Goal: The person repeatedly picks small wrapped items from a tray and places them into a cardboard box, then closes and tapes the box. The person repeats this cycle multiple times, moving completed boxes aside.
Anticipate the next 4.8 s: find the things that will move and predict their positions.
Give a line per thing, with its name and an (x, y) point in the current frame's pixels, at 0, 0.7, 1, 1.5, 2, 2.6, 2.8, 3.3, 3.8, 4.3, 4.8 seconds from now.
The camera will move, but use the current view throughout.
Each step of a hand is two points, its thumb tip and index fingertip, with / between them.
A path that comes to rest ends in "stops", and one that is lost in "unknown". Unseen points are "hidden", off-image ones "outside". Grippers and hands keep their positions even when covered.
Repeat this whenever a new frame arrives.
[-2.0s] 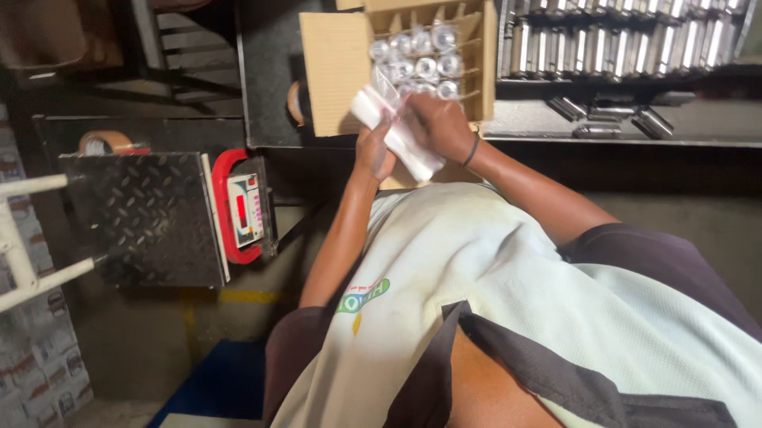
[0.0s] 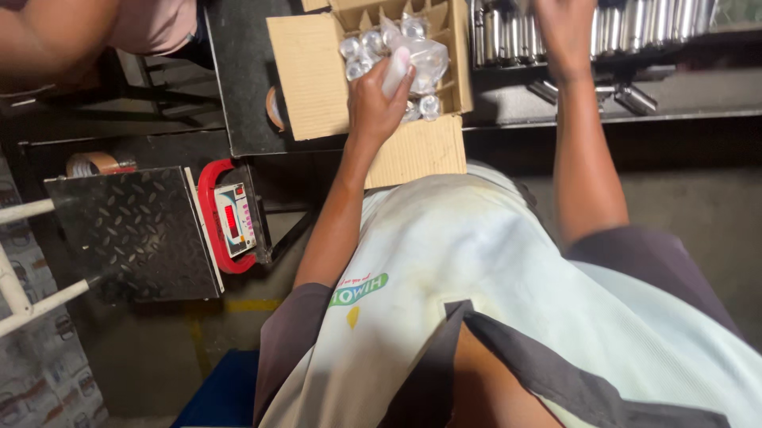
stack of plastic sleeves: (395, 74) (355, 145) (349, 137) (399, 104) (382, 90) (397, 105) (404, 119) (364, 147) (360, 131) (413, 95) (399, 79)
shiny metal cylinder: hidden (371, 23) hidden hidden hidden hidden (350, 20) stops
shiny metal cylinder: hidden hidden hidden hidden hidden (426, 91) (399, 81) (384, 47) (371, 16) stops
left hand: (412, 67)/(402, 70) (353, 110)/(358, 113) (353, 114)/(358, 104) (412, 97)/(407, 90) (399, 84)/(391, 91) (413, 95)/(416, 98) (418, 115)/(413, 95) (357, 106)/(365, 111) (364, 100)/(369, 94) (432, 90)/(426, 84) (417, 77)/(407, 78)

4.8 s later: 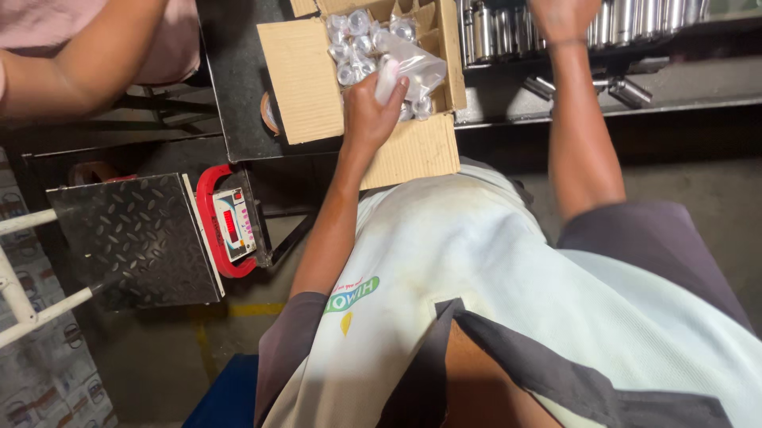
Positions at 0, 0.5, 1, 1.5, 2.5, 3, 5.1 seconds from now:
stack of plastic sleeves: (387, 81) (371, 118) (361, 148) (375, 137) (365, 77) (363, 99) (372, 82)
shiny metal cylinder: hidden (412, 113) (376, 4) (382, 13) stops
left hand: (404, 78)/(395, 79) (364, 75)/(373, 85) (354, 106)/(358, 114) (376, 123)/(387, 117) (381, 73)/(373, 73) (361, 61)/(368, 61) (392, 76)/(389, 86)
right hand: outside (418, 85)/(408, 78) (362, 4)/outside (378, 0)/outside outside (407, 89)/(403, 69) unknown

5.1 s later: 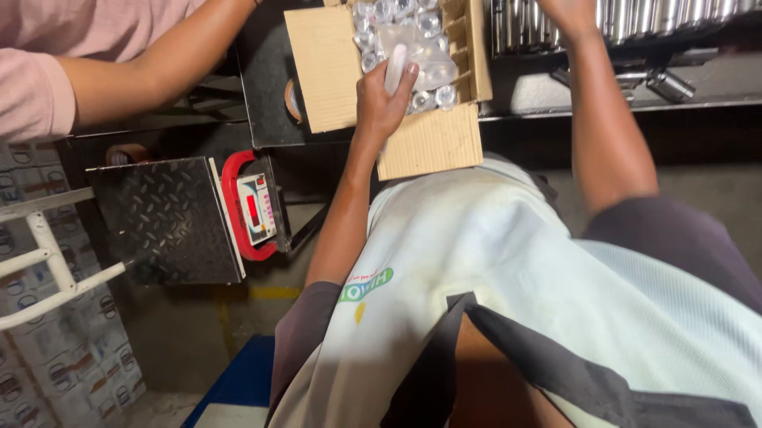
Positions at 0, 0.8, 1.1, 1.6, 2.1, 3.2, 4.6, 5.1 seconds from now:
stack of plastic sleeves: (394, 71) (404, 125) (400, 121) (435, 65) (411, 68) (403, 130) (428, 81) (419, 68)
left hand: (414, 65)/(411, 76) (414, 83)/(419, 87) (410, 95)/(417, 89) (449, 67)/(439, 63) (430, 73)/(424, 69) (412, 86)/(414, 95) (447, 85)/(446, 86) (438, 66)/(433, 68)

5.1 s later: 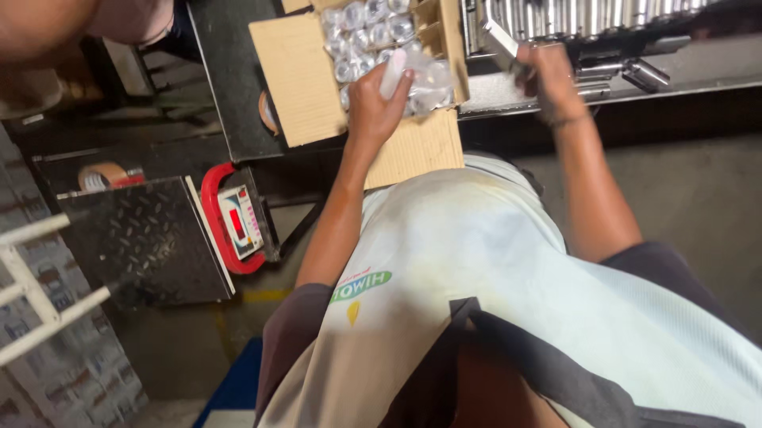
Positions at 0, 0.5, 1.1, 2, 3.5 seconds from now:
stack of plastic sleeves: (392, 75) (379, 116) (383, 112) (382, 83) hidden
shiny metal cylinder: (502, 39) (430, 72) (432, 47) stops
left hand: (410, 72)/(406, 73) (384, 68)/(390, 80) (380, 85)/(387, 72) (398, 77)/(390, 83) (356, 222)/(352, 224)
right hand: (518, 44)/(505, 62) (440, 71)/(434, 64) (404, 88)/(408, 73) outside (429, 18)/outside

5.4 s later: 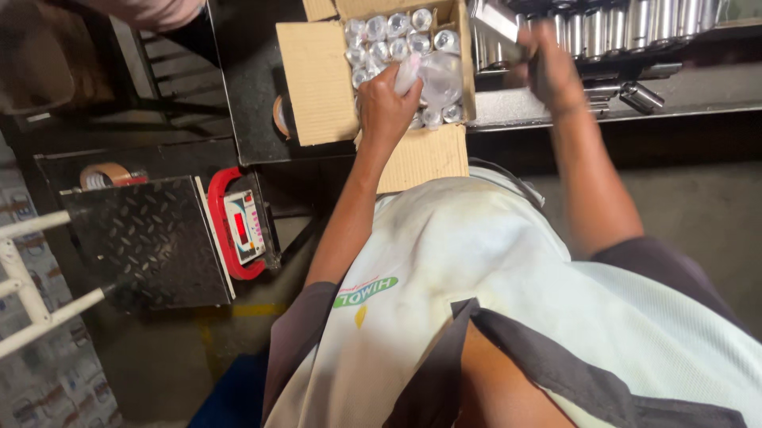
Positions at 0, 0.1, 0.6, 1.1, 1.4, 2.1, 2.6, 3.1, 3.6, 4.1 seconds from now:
cardboard box: (405, 71) (405, 71) (405, 71) (405, 71) (415, 87) (387, 132) (393, 127) (394, 122) (390, 126) (387, 135)
stack of plastic sleeves: (407, 76) (408, 73) (378, 125) (361, 165) (375, 153) (303, 126) (348, 139) (355, 170) stops
brown tape roll: (283, 115) (283, 115) (283, 115) (283, 115) (283, 115) (283, 115) (283, 115) (283, 115) (382, 126) hidden
shiny metal cylinder: (498, 21) (477, 76) (453, 43) hidden hidden hidden hidden hidden hidden hidden
left hand: (417, 78)/(406, 75) (424, 83)/(416, 76) (394, 91)/(398, 103) (370, 169)/(361, 163) (386, 120)/(386, 145) (325, 138)/(268, 104) (380, 124)/(377, 87) (401, 149)/(399, 123) (415, 150)/(400, 126) (404, 153)/(397, 124)
right hand: (523, 21)/(508, 31) (492, 65)/(484, 70) (450, 47)/(456, 26) (420, 81)/(427, 56) (500, 110)/(480, 123) (405, 158)/(415, 122) (452, 128)/(478, 97) (370, 118)/(370, 93) (405, 140)/(407, 115) unknown

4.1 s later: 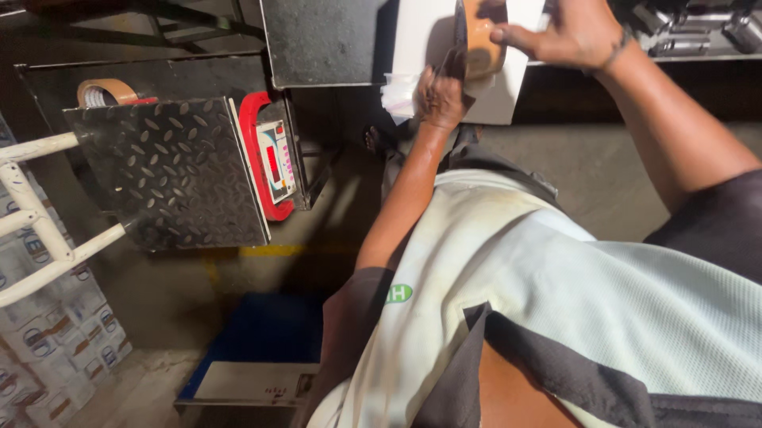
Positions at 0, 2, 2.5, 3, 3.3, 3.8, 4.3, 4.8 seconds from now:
cardboard box: (464, 53) (461, 73) (461, 73) (461, 73) (461, 73) (438, 55) (195, 163) (223, 143)
stack of plastic sleeves: (407, 95) (439, 148) (422, 167) (366, 171) (383, 159) (403, 126) (241, 229) (289, 263)
brown tape roll: hidden hidden (449, 142) (414, 145) (325, 47) (289, 28) stops
left hand: (467, 81)/(467, 43) (465, 140)/(450, 136) (459, 120)/(446, 129) (382, 151)/(380, 150) (392, 119)/(387, 112) (408, 130)/(409, 117) (228, 220)/(233, 223) (265, 250)/(274, 251)

